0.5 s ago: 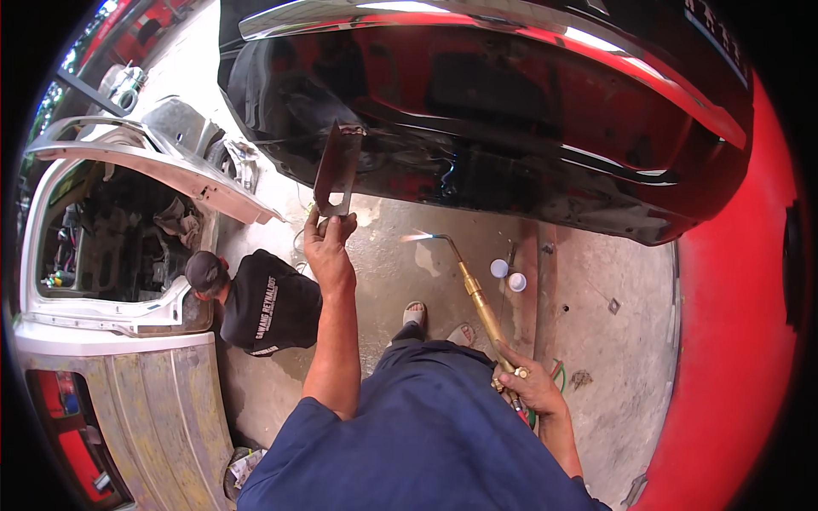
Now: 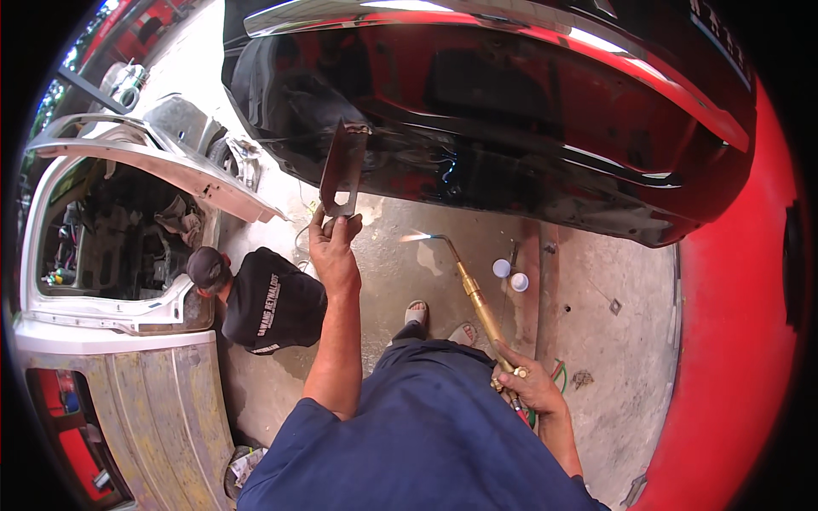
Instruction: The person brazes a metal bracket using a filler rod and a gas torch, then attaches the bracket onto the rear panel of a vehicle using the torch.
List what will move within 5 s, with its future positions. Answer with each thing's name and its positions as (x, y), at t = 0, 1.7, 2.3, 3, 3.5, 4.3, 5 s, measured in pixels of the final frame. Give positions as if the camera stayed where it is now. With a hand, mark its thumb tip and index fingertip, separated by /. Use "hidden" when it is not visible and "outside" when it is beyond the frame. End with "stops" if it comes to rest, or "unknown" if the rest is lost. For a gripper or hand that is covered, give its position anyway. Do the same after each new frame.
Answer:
left hand: (341, 218)/(327, 205) (337, 217)/(337, 211) (338, 219)/(340, 214) (335, 216)/(339, 215) (337, 216)/(347, 217) stops

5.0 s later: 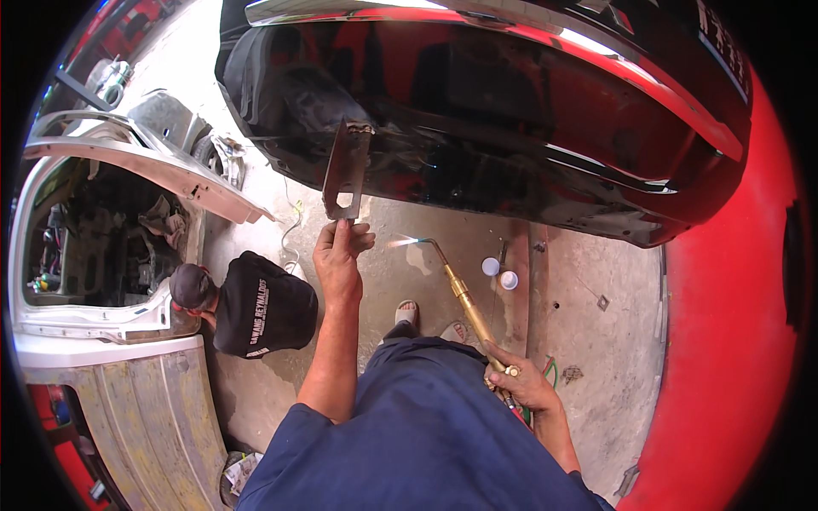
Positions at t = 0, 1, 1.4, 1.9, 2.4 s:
brass gas torch: hidden (462, 307) (478, 315) (507, 338) (495, 324)
left hand: (340, 222)/(351, 224) (356, 215)/(366, 227) (381, 247)/(380, 257) (439, 335)/(433, 333) (483, 301)/(477, 298)

